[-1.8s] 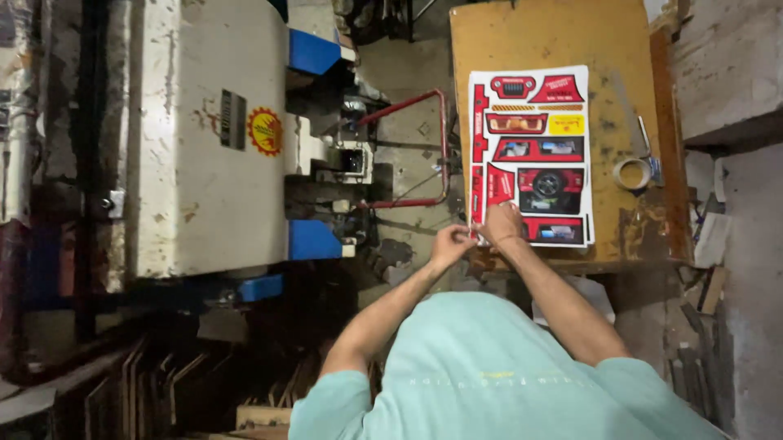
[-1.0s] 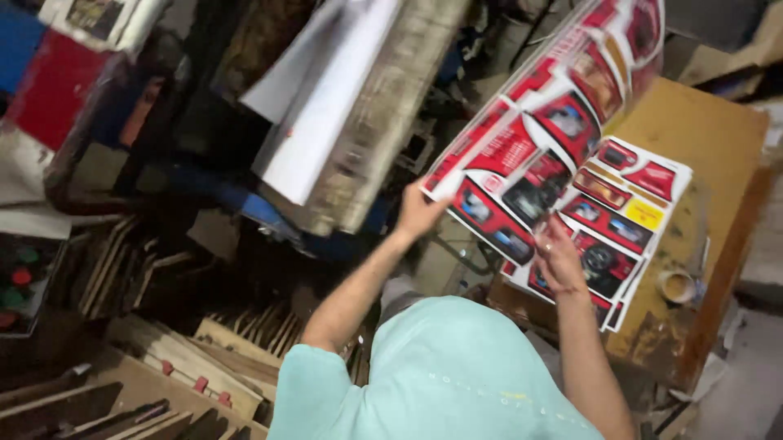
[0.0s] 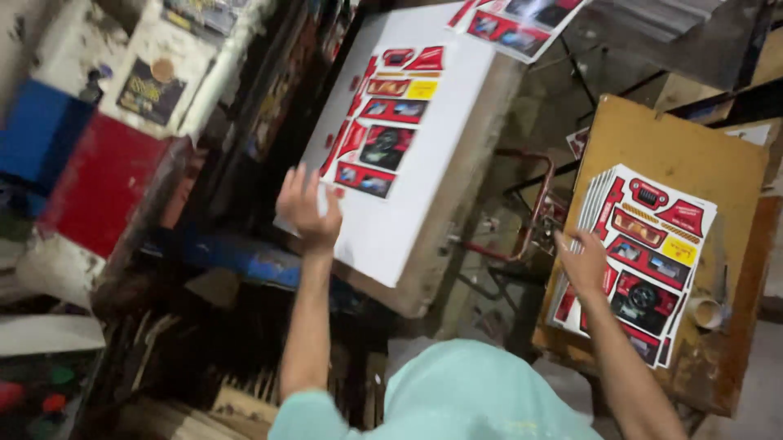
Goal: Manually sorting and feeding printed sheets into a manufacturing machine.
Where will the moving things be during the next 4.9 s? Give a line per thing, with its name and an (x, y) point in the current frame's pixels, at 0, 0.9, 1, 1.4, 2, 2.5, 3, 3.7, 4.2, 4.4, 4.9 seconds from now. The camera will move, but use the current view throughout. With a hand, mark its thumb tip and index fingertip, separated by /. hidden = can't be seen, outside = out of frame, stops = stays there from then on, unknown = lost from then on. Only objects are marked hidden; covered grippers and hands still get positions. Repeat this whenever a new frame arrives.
red car-decal sticker sheet: (646, 263) (618, 254) (608, 250) (596, 227) (636, 259) outside (670, 250) (635, 236) (483, 126) (459, 138) (396, 113)
red car-decal sticker sheet: hidden hidden hidden (706, 292) (554, 264) (625, 259) (646, 275) stops
left hand: (325, 182)/(310, 171) (592, 301)/(583, 295) (608, 295)/(599, 281) (574, 299)/(579, 275) (563, 330)/(563, 276) (608, 298)/(623, 257) (619, 336)/(598, 320) (670, 290)/(665, 260) (405, 200)/(396, 195) (390, 180)/(377, 177) (322, 181)/(308, 179)
right hand: (557, 234)/(570, 232) (606, 299)/(599, 294) (624, 312)/(639, 304) (603, 307)/(599, 295) (600, 321)/(602, 315) (769, 340)/(750, 320) (670, 324)/(673, 312) (611, 318)/(606, 300) (496, 222)/(506, 206) (473, 200)/(482, 191) (507, 199)/(509, 194)

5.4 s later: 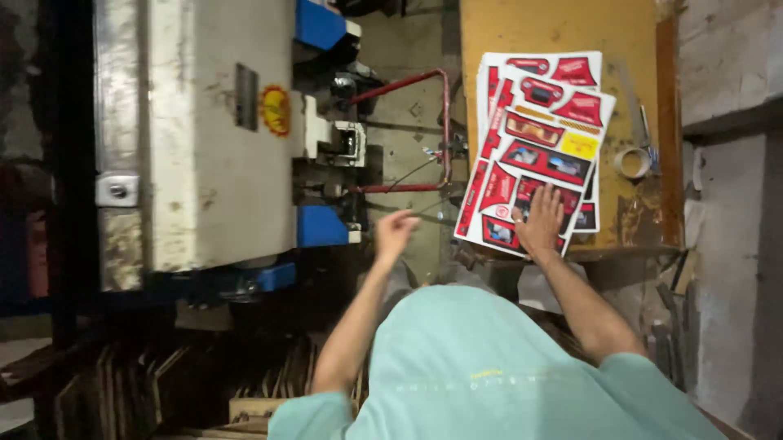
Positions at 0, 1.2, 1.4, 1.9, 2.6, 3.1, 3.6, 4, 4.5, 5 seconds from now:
red car-decal sticker sheet: (536, 161) (325, 118) (289, 115) (231, 111) (231, 111) (231, 111) (231, 111) (174, 119) outside outside
red car-decal sticker sheet: hidden (532, 138) (532, 138) (532, 138) (540, 134) (518, 141) (350, 99) (326, 120) (466, 109) (492, 135)
left hand: (415, 220)/(413, 212) (302, 203)/(296, 195) (265, 186)/(257, 186) (233, 199)/(222, 199) (478, 208)/(450, 181) (487, 187)/(480, 183) (305, 194)/(298, 190) (193, 158)/(183, 165) outside outside
right hand: (513, 209)/(544, 184) (402, 183)/(394, 158) (350, 163)/(356, 143) (349, 147)/(348, 125) (490, 206)/(536, 179) (541, 207)/(557, 191) (416, 173)/(414, 147) (380, 154)/(382, 133) (537, 153)/(543, 142) (543, 173)/(550, 160)

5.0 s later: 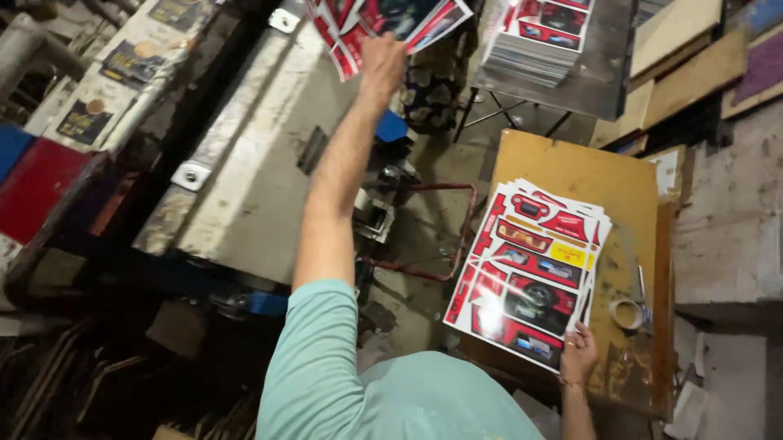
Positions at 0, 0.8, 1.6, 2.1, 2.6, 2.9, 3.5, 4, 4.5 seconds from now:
red car-decal sticker sheet: (526, 279) (510, 278) (370, 182) (284, 174) (284, 174) (284, 174) (284, 174) (284, 174) hidden
red car-decal sticker sheet: (573, 275) (573, 275) (573, 275) (573, 275) (570, 270) (558, 271) (471, 199) (365, 171) (296, 165)
left hand: (399, 52)/(397, 56) (446, 318)/(443, 309) (321, 228)/(312, 229) (267, 241)/(258, 231) (461, 316)/(459, 300) (534, 321)/(525, 307) (397, 260)/(392, 249) (315, 217)/(307, 219) (257, 237)/(249, 232)
right hand: (569, 331)/(578, 321) (533, 339)/(546, 327) (405, 223)/(411, 209) (471, 258)/(493, 265) (503, 296)/(513, 302) (540, 313)/(540, 308) (497, 283)/(499, 258) (398, 223)/(403, 209) (467, 244)/(481, 247)

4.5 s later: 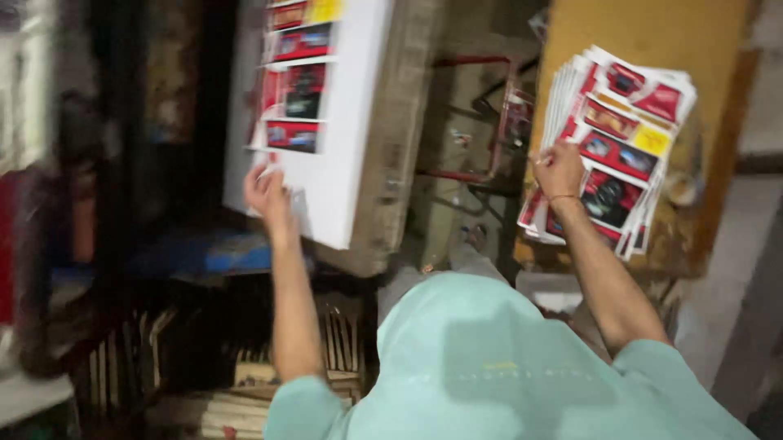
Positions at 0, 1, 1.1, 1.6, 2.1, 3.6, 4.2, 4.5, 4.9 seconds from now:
red car-decal sticker sheet: (614, 156) (596, 160) (595, 151) (426, 56) (393, 64) hidden hidden outside hidden
red car-decal sticker sheet: hidden hidden (622, 154) (622, 154) (622, 154) (619, 175) (429, 78) (393, 73) (344, 57)
left hand: (277, 172)/(264, 166) (610, 212)/(601, 197) (615, 214)/(610, 198) (363, 162)/(354, 155) (338, 136)/(327, 137) (610, 219)/(594, 193) (373, 161)/(363, 156) (346, 139)/(334, 142) (307, 164)/(294, 160)
right hand: (531, 154)/(546, 156) (626, 233)/(627, 222) (617, 236)/(609, 219) (475, 157)/(480, 125) (441, 121)/(438, 103) (644, 230)/(655, 221) (469, 146)/(476, 121) (443, 126)/(444, 107) (530, 142)/(532, 136)

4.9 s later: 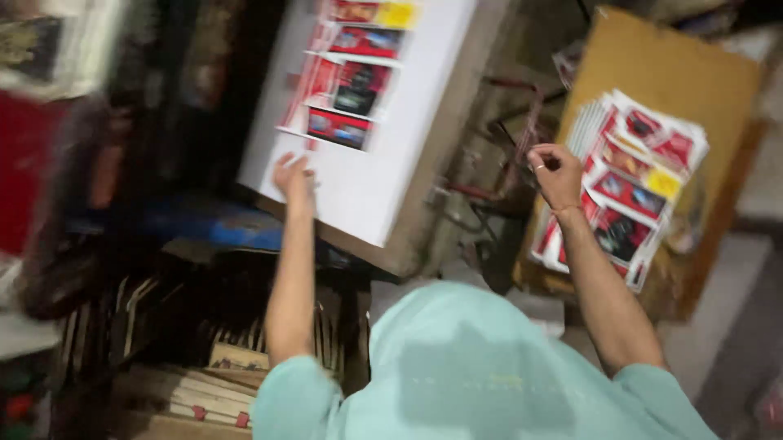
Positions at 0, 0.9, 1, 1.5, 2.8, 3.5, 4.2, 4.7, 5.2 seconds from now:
red car-decal sticker sheet: (352, 55) (352, 55) (352, 55) (352, 55) outside hidden hidden hidden hidden
red car-decal sticker sheet: (624, 196) (641, 204) (630, 197) (561, 112) (608, 180) (570, 151) (448, 47) (413, 46) hidden
red car-decal sticker sheet: hidden hidden hidden (613, 167) (613, 167) (613, 167) (613, 167) (613, 167) (644, 166)
left hand: (306, 159)/(293, 154) (586, 263)/(579, 249) (604, 244)/(594, 232) (462, 195)/(455, 179) outside (505, 157)/(483, 151) (377, 130)/(369, 125) (345, 108)/(336, 106) (377, 170)/(366, 159)
right hand: (530, 156)/(532, 151) (591, 241)/(587, 235) (613, 248)/(625, 238) (554, 212)/(552, 185) (632, 244)/(645, 235) (580, 226)/(586, 215) (473, 137)/(474, 119) (459, 106)/(457, 99) (542, 204)/(564, 215)

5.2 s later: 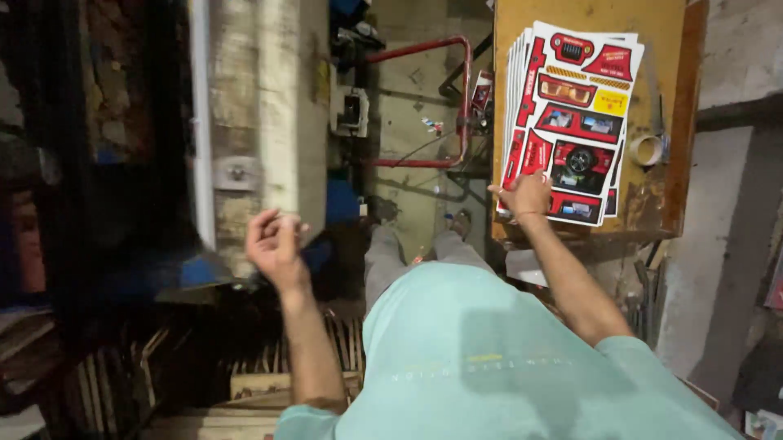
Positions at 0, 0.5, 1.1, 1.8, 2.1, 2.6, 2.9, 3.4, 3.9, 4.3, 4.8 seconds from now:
red car-decal sticker sheet: (575, 125) (591, 122) (567, 146) (252, 84) (209, 103) (209, 103) (209, 103) (209, 103) (209, 103) (209, 103) hidden
red car-decal sticker sheet: hidden hidden (567, 112) (567, 112) (567, 112) (565, 116) (558, 117) (556, 125) (394, 82) (310, 69) (206, 80)
left hand: (290, 217)/(278, 209) (524, 224)/(516, 207) (524, 173)/(515, 161) (277, 148)/(267, 155) (259, 169)/(252, 169) (350, 198)/(343, 189) (486, 198)/(478, 187) (529, 185)/(520, 177) (341, 175)/(331, 171) (269, 147)/(260, 151) (219, 194)/(206, 187)
right hand: (490, 188)/(515, 193) (516, 179)/(526, 184) (559, 184)/(547, 162) (375, 126)/(373, 106) (404, 116)/(404, 108) (489, 183)/(506, 183) (494, 185)/(514, 180) (565, 181)/(580, 166) (456, 153)/(453, 126) (373, 119)/(374, 98) (451, 137)/(458, 131)

